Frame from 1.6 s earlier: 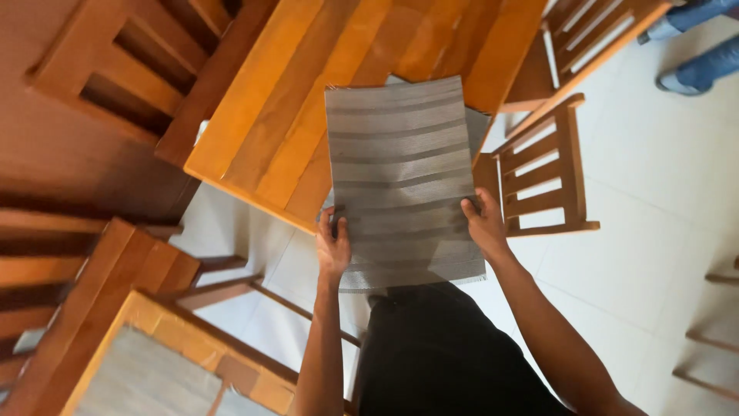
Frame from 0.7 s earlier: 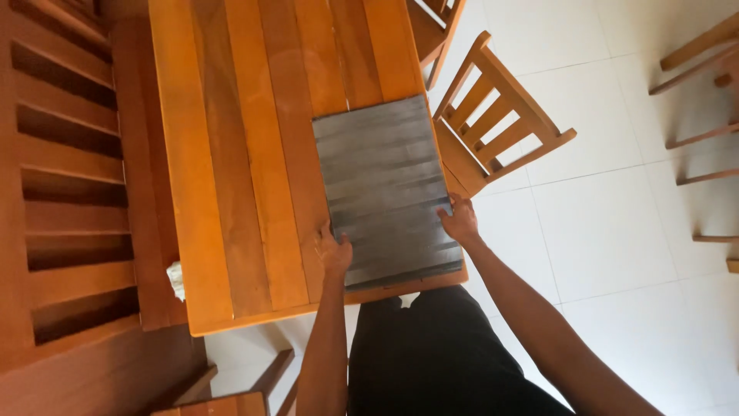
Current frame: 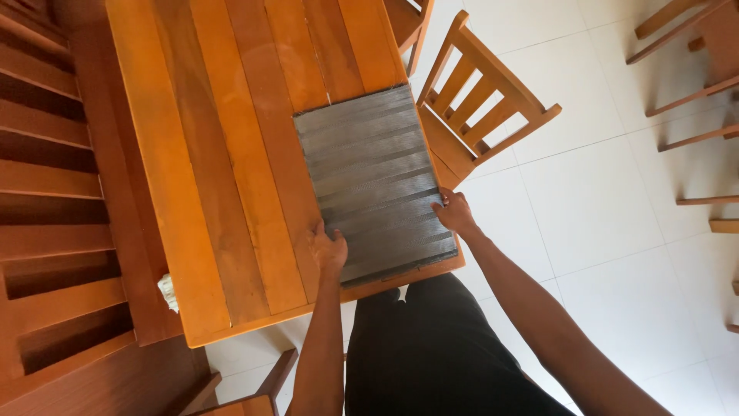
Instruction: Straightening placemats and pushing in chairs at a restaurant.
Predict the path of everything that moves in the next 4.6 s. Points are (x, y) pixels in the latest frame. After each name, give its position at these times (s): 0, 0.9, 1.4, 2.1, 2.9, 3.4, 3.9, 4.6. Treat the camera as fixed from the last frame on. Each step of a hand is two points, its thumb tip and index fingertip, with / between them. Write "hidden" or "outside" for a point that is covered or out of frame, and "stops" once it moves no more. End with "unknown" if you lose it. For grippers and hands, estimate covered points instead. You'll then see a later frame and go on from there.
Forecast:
gray striped placemat stack: (374, 185) (326, 331) stops
light wooden slat-back chair: (476, 109) (476, 109) (476, 109) (476, 109) (413, 256) (396, 255) (384, 286) (383, 286)
left hand: (336, 230)/(319, 219) (364, 305)/(345, 304) (449, 312)/(432, 313) (490, 303)/(475, 310) (457, 264)/(456, 273) (435, 291)/(428, 291) (390, 342)/(389, 339) (384, 344)/(381, 356)
right hand: (432, 204)/(441, 188) (406, 220)/(397, 210) (453, 227)/(440, 219) (474, 217)/(460, 212) (391, 176)/(387, 174) (380, 190)/(384, 189) (370, 226)/(373, 224) (362, 229)/(363, 228)

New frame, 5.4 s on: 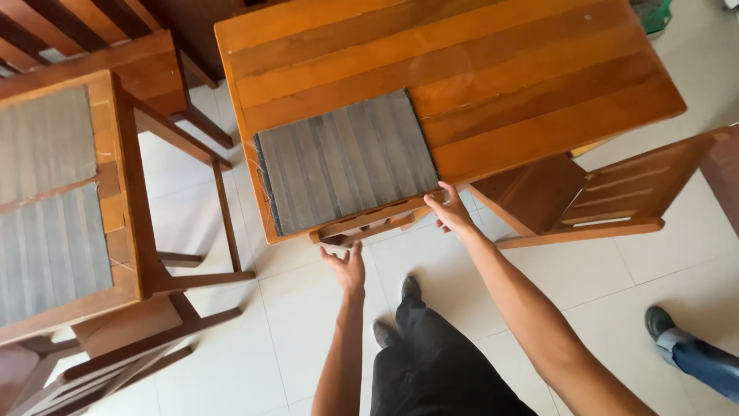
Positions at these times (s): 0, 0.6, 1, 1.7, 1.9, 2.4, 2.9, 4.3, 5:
gray striped placemat stack: (346, 162) (346, 162) (346, 162) (346, 162) (346, 162) (346, 162) (336, 133) (429, 75) (429, 75)
light wooden slat-back chair: (577, 196) (577, 196) (577, 196) (577, 196) (577, 196) (577, 196) (577, 196) (577, 196) (543, 164)
left hand: (358, 242)/(320, 246) (379, 238)/(361, 231) (437, 220)/(416, 213) (470, 189)/(448, 184) (452, 188)/(430, 184) (419, 173)/(405, 169) (372, 185)/(346, 174) (517, 163)/(483, 160) (548, 210)/(550, 204)
right hand: (425, 197)/(439, 183) (450, 212)/(457, 197) (500, 198)/(499, 179) (533, 168)/(525, 153) (514, 163)/(505, 147) (433, 157)/(429, 150) (402, 155)/(405, 150) (549, 117)/(548, 106) (597, 129)/(593, 132)

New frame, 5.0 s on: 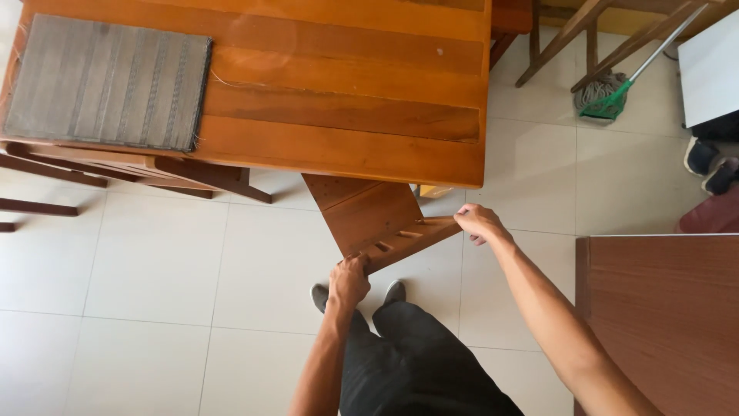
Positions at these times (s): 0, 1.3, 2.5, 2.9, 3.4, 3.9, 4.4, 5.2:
light wooden slat-back chair: (381, 225) (344, 202) (353, 187) (391, 187) stops
brown wooden slat-back chair: outside outside outside outside outside outside outside (119, 185)
left hand: (360, 272)/(367, 267) (292, 203)/(305, 196) (290, 173)/(280, 164) (235, 163)/(229, 167) (172, 241)/(175, 250) (85, 297)/(99, 302) outside outside/(4, 207)
right hand: (458, 217)/(459, 218) (412, 205)/(402, 206) (402, 175)/(414, 177) (328, 147)/(332, 141) (259, 173)/(259, 167) (170, 205)/(173, 200) (91, 212)/(101, 205) (131, 171)/(146, 177)

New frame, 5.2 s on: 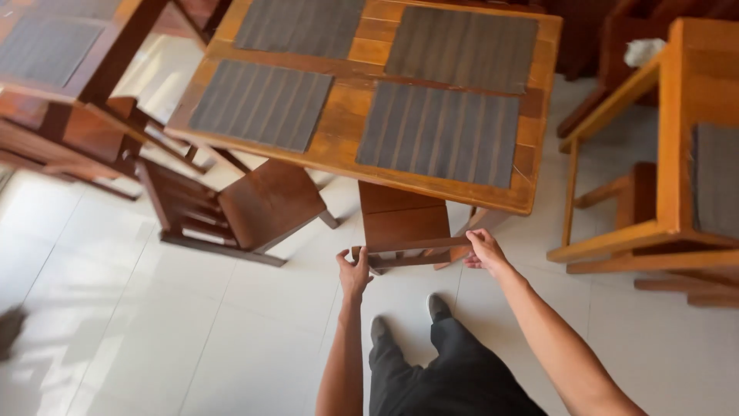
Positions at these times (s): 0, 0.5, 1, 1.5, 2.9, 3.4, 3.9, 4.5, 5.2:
brown wooden slat-back chair: (410, 237) (425, 221) (456, 207) (467, 203) (492, 210) stops
dark wooden slat-back chair: (237, 210) (237, 210) (237, 210) (237, 210) (237, 210) (237, 210) (237, 210) (237, 210) (310, 190)
left hand: (365, 248)/(348, 250) (389, 231)/(383, 231) (413, 199)/(408, 201) (429, 175)/(424, 175) (239, 210)/(238, 206) (205, 181)/(208, 178) (209, 134)/(213, 131) (266, 152)/(271, 149) (288, 169)/(290, 173)
right hand: (468, 232)/(469, 237) (493, 224)/(491, 228) (520, 207)/(519, 212) (533, 195)/(531, 199) (307, 196)/(310, 185) (270, 185)/(276, 176) (261, 172)/(273, 167) (291, 213)/(307, 211) (328, 239)/(331, 245)

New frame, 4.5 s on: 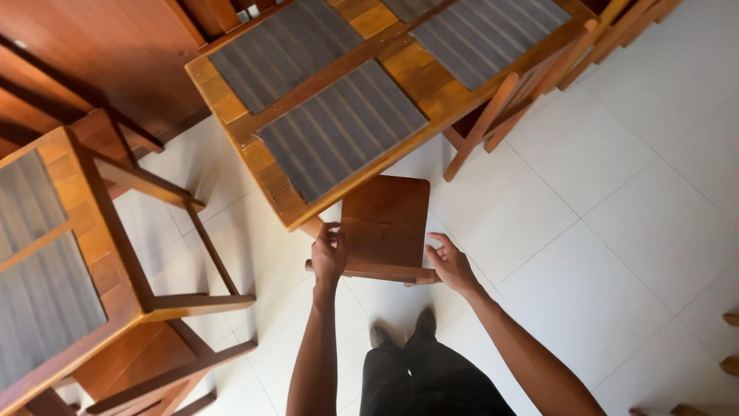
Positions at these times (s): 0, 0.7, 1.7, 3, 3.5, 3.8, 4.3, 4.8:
dark wooden slat-back chair: (381, 240) (402, 222) (413, 179) (396, 131) stops
dark gray striped placemat: (341, 129) (341, 129) (341, 129) (341, 129) (341, 129) (341, 129) (341, 129) (413, 67)
left hand: (341, 230)/(339, 225) (351, 234)/(349, 237) (365, 198)/(365, 202) (330, 161)/(322, 170) (295, 128)/(292, 130) (318, 95)/(314, 99) (360, 71)/(355, 66) (380, 92)/(373, 73)
right hand: (426, 249)/(428, 236) (452, 243)/(454, 247) (462, 174)/(463, 175) (393, 121)/(395, 112) (367, 119)/(374, 112) (379, 109)/(391, 104) (404, 102)/(419, 109) (425, 138)/(450, 150)

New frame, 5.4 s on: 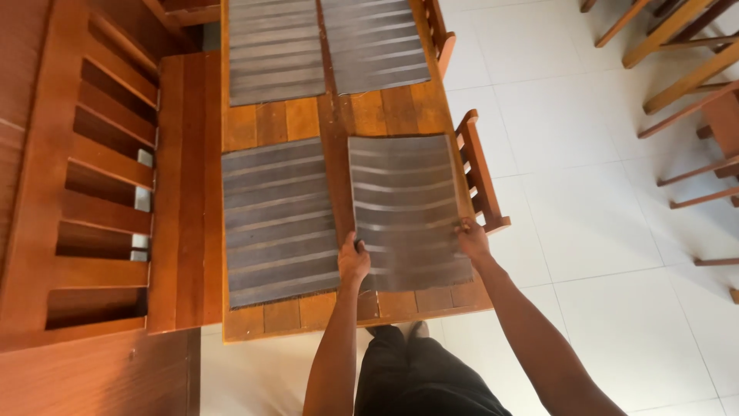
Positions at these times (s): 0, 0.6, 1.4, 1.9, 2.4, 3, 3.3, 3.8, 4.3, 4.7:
dark gray striped placemat: (408, 213) (317, 163) (308, 160) (312, 164) (337, 195) stops
left hand: (359, 240)/(352, 231) (281, 206)/(278, 201) (277, 200)/(264, 190) (279, 197)/(267, 186) (430, 192)/(422, 176) (642, 343)/(632, 318) (688, 325)/(674, 305) outside/(723, 224) (662, 124)/(645, 118) (575, 51)/(559, 49)
right hand: (456, 227)/(460, 221) (382, 177)/(387, 170) (366, 175)/(377, 171) (370, 183)/(384, 171) (508, 223)/(524, 214) outside/(709, 414) outside outside (727, 137)/(714, 136) (627, 44)/(616, 46)

